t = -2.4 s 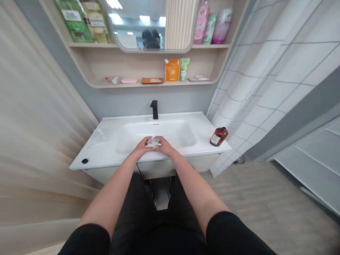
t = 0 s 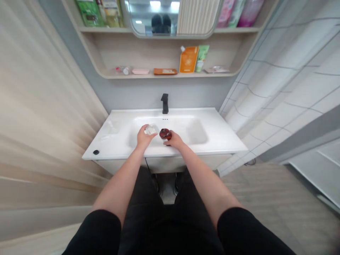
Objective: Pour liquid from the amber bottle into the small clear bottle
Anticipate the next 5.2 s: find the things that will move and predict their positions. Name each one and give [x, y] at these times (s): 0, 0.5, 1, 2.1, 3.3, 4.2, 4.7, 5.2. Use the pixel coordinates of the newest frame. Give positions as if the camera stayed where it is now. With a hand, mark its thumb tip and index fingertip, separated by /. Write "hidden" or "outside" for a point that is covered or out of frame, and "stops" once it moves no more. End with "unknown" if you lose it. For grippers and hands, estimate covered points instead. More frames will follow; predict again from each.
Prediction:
left hand: [156, 134]/[149, 126] [156, 134]/[149, 125] [156, 135]/[151, 124] [154, 134]/[154, 125] [153, 134]/[155, 125] stops

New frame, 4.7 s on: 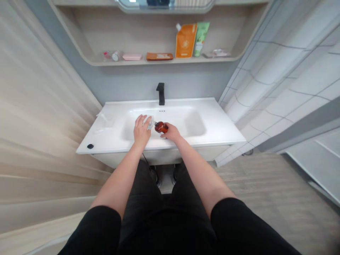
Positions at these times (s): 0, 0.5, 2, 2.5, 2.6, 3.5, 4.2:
left hand: [149, 126]/[151, 118] [148, 126]/[152, 117] [148, 122]/[157, 113] [149, 121]/[158, 112] [150, 121]/[159, 112] [154, 117]/[163, 112] [160, 117]/[167, 114]

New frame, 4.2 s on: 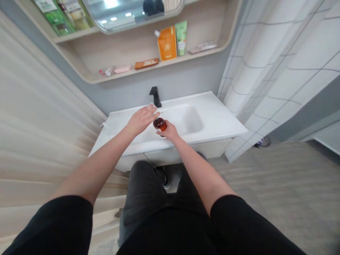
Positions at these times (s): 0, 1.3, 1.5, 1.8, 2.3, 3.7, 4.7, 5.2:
amber bottle with white label: [160, 125] [163, 125] [172, 121] [205, 113] [215, 113] stops
small clear bottle: hidden [140, 130] [141, 130] [143, 130] [143, 131] [156, 131] stops
white pump cap: [104, 124] [104, 124] [104, 124] [104, 124] [104, 124] hidden [139, 126] [150, 129]
left hand: [153, 119]/[159, 116] [145, 131]/[138, 131] [146, 132]/[139, 131] stops
right hand: [156, 133]/[160, 123] [158, 130]/[164, 122] [167, 127]/[173, 118] [198, 117]/[206, 110] [210, 114]/[222, 108] [156, 137]/[159, 126] [157, 140]/[155, 130] [154, 140]/[154, 130]

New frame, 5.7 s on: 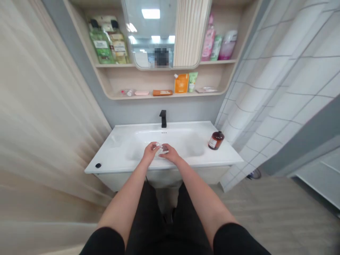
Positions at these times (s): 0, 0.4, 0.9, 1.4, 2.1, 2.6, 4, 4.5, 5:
small clear bottle: [160, 151] [161, 150] [161, 150] [162, 150] [161, 149] [162, 150] [160, 149] [158, 149] [109, 149]
white pump cap: [157, 145] [158, 145] [159, 145] [160, 145] [159, 145] [159, 146] [157, 145] [155, 145] [103, 146]
left hand: [160, 146]/[158, 144] [161, 146]/[159, 144] [159, 145]/[160, 142] [160, 145]/[160, 142] [160, 146]/[159, 142] [160, 147]/[160, 144] [161, 148]/[156, 140] [157, 147]/[153, 141] [105, 147]/[100, 143]

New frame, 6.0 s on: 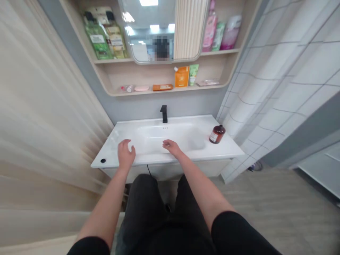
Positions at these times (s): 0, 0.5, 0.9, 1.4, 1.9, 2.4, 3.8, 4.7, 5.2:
amber bottle with white label: [217, 135] [217, 135] [200, 136] [179, 139] [169, 143] stops
black bottle cap: [103, 161] [103, 161] [103, 161] [103, 161] [121, 153] [140, 144] [168, 139] stops
left hand: [133, 147]/[130, 141] [152, 152]/[152, 151] [151, 152]/[151, 151] [150, 155]/[152, 149] [108, 159]/[106, 156] [143, 147]/[141, 144] [168, 139]/[169, 138] [167, 139]/[167, 134] [166, 138]/[166, 134]
right hand: [163, 146]/[163, 144] [207, 134]/[220, 131] unknown

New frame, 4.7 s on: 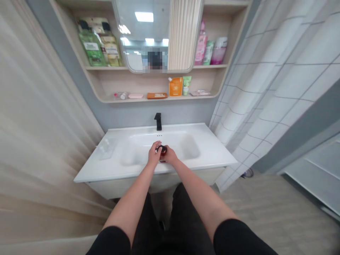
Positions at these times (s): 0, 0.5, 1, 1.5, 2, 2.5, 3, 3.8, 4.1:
amber bottle with white label: [163, 152] [163, 153] [163, 153] [163, 152] [200, 144] [211, 141] [210, 142] [210, 141] hidden
black bottle cap: [161, 148] [162, 148] [162, 148] [163, 147] [204, 136] [214, 135] [213, 135] [213, 134] hidden
left hand: [161, 148]/[161, 143] [160, 147]/[160, 142] [163, 148]/[161, 144] [145, 158]/[143, 160] stops
right hand: [159, 158]/[162, 150] [159, 158]/[163, 150] [160, 158]/[163, 150] [158, 157]/[163, 149] [194, 143]/[201, 138] [205, 141]/[215, 138] [181, 157]/[179, 154] [204, 141]/[215, 137] unknown

